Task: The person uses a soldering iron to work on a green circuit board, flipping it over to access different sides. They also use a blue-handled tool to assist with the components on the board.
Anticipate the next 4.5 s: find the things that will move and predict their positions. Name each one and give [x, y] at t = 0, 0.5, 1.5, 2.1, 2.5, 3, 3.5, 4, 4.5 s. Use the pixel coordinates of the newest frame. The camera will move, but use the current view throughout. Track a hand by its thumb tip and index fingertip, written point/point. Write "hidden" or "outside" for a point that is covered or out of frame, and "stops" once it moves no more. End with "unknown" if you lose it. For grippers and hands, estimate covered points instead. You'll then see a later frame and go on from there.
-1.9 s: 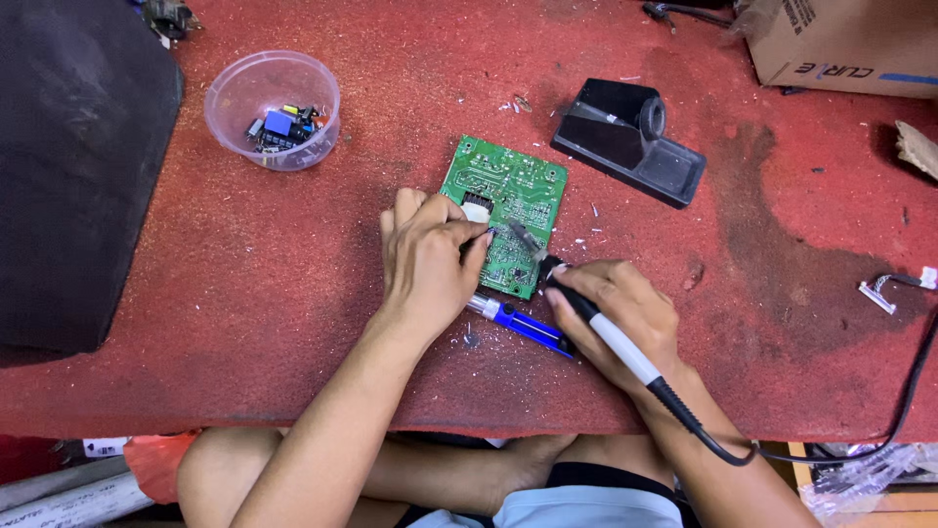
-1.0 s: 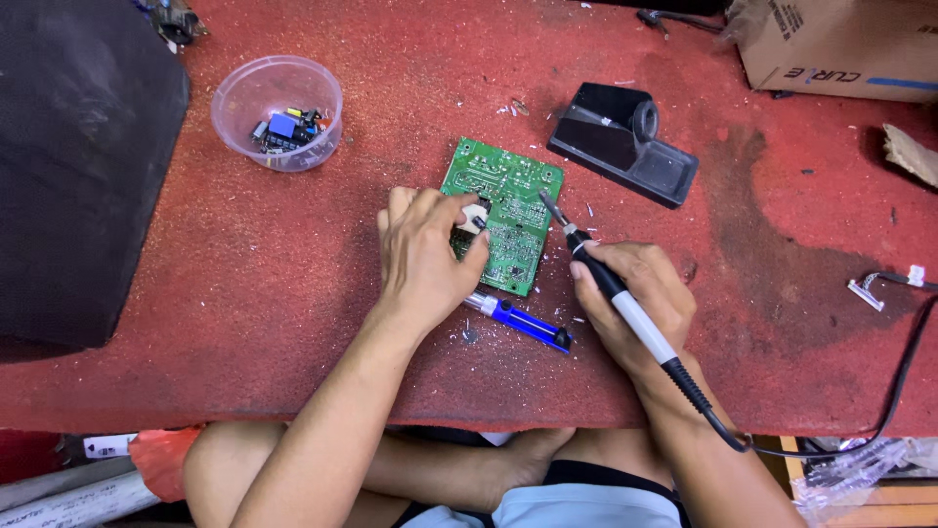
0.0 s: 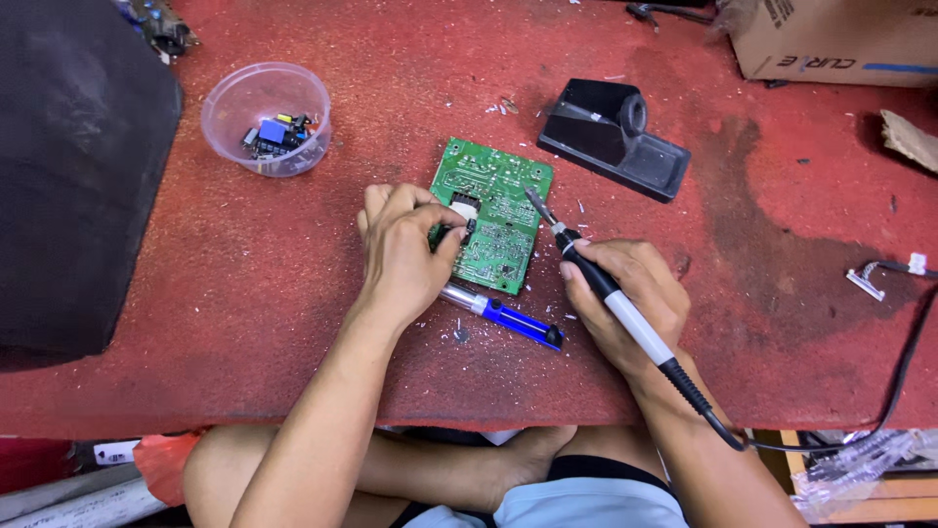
soldering iron: [607, 290] [603, 297] [574, 317] [568, 320] [581, 314] [583, 309] [571, 314] [566, 315] [590, 306]
left hand: [457, 238]/[459, 231] [469, 235]/[463, 229] [475, 246]/[474, 237] stops
right hand: [568, 266]/[579, 249] [560, 271]/[567, 253] [537, 295]/[534, 282] [529, 299]/[528, 285] [540, 292]/[540, 277] [541, 286]/[542, 273] [533, 293]/[533, 280] [530, 295]/[528, 284] [549, 283]/[552, 265]

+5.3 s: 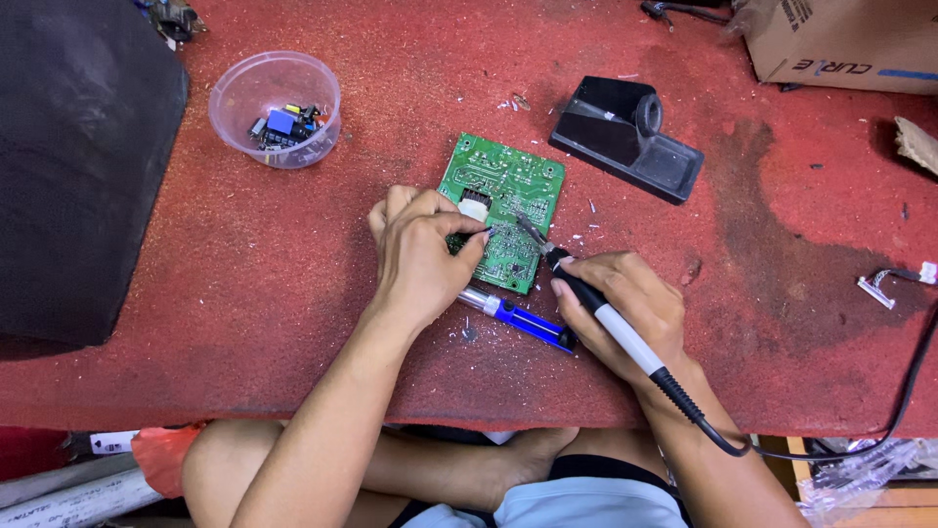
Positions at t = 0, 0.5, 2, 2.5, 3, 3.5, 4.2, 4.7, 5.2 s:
soldering iron: [599, 308] [579, 317] [630, 262] [558, 221] [572, 214] [614, 193] [643, 219] [648, 216] [639, 215]
small dark capacitor: [488, 230] [489, 230] [513, 221] [477, 197] [492, 200] [541, 183] [581, 196] stops
left hand: [480, 242]/[481, 234] [482, 242]/[480, 234] [512, 226]/[508, 218] [480, 200]/[471, 198] [486, 208]/[482, 205] [494, 224]/[492, 215] [485, 292]/[475, 197] [490, 282]/[483, 236] [486, 281]/[483, 247]
right hand: [558, 284]/[559, 268] [541, 298]/[538, 284] [593, 240]/[593, 218] [495, 214]/[536, 174] [509, 200]/[549, 166] [543, 188]/[596, 139] [584, 207]/[631, 167] [586, 205]/[635, 165] [584, 206]/[624, 167]

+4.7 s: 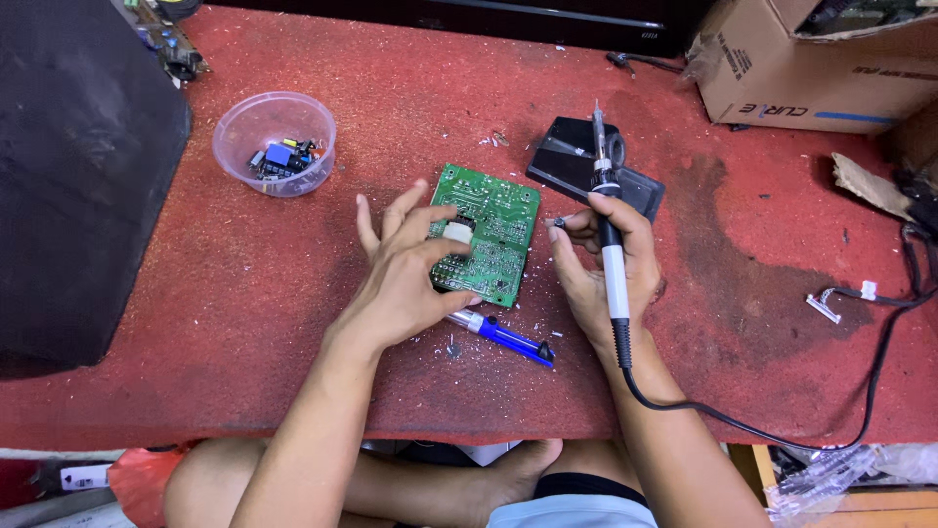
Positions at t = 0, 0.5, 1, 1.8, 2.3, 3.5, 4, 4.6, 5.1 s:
green and brown circuit board: [479, 235] [479, 235] [481, 235] [458, 218] [434, 213] stops
soldering iron: [611, 241] [604, 240] [613, 234] [586, 240] [517, 218] [495, 219] stops
small dark capacitor: [557, 223] [556, 222] [563, 216] [525, 225] [459, 199] [449, 195] stops
left hand: [473, 302]/[466, 260] [469, 301]/[466, 270] [470, 302]/[471, 268] [367, 195]/[387, 209] [360, 190]/[381, 207] [372, 194]/[395, 213] [372, 195]/[395, 222] stops
right hand: [557, 231]/[598, 196] [555, 232]/[589, 198] [566, 223]/[600, 190] [526, 234]/[563, 202] [463, 203]/[483, 169] [453, 203]/[466, 171] stops

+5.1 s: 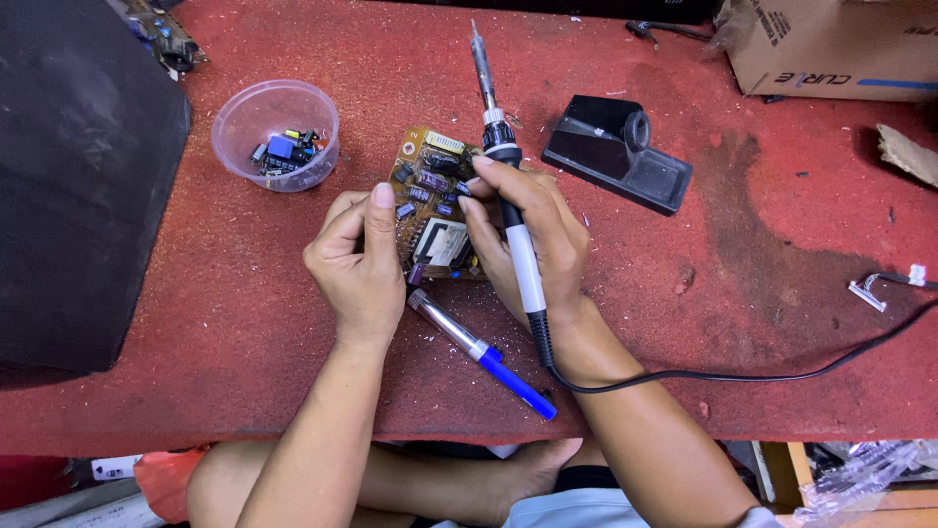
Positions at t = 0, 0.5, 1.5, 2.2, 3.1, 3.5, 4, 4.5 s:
left hand: [380, 188]/[405, 225] [380, 190]/[405, 221] [379, 188]/[405, 225] [382, 189]/[404, 231] [389, 199]/[410, 216] [389, 199]/[411, 216] [387, 199]/[411, 210] [376, 192]/[404, 200]

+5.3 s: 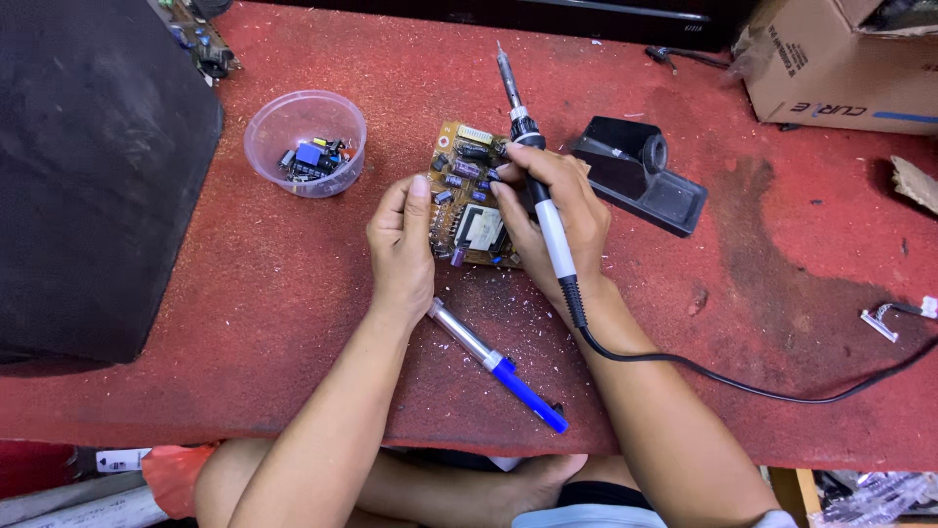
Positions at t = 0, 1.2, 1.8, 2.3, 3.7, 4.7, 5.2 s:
soldering iron: [539, 194] [542, 190] [539, 195] [550, 199] stops
left hand: [419, 183]/[438, 179] [425, 187]/[444, 174] [424, 193]/[445, 190] [424, 193]/[448, 192] [433, 194]/[460, 191] [437, 197]/[464, 192] [441, 193]/[469, 188]
right hand: [495, 178]/[509, 149] [495, 178]/[513, 144] [492, 182]/[510, 149] [495, 185]/[521, 152] [502, 192]/[528, 151] stops

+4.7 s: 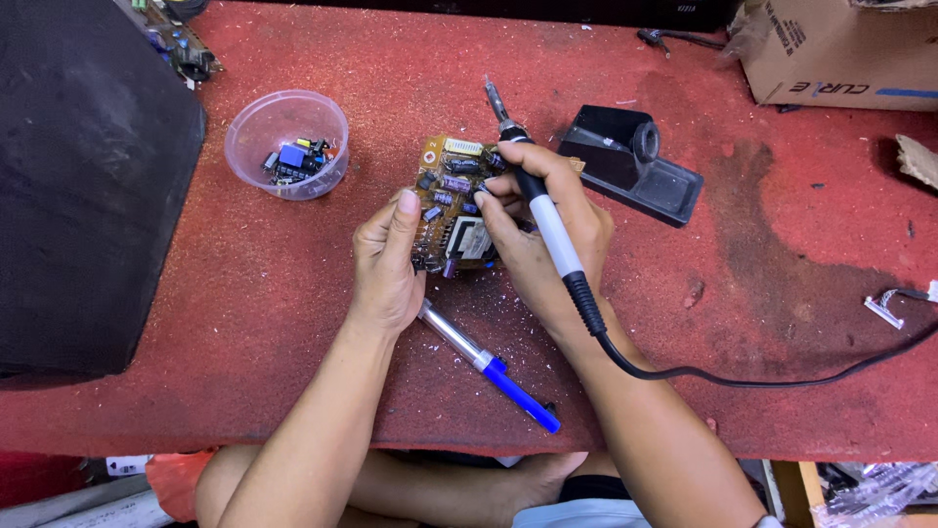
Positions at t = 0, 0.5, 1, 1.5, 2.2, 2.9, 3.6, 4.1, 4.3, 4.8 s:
left hand: [417, 198]/[446, 192] [420, 194]/[449, 188] [417, 190]/[445, 187] [417, 188]/[445, 185] [412, 186]/[442, 177] [405, 179]/[435, 176] [407, 183]/[436, 178] [408, 186]/[439, 176] stops

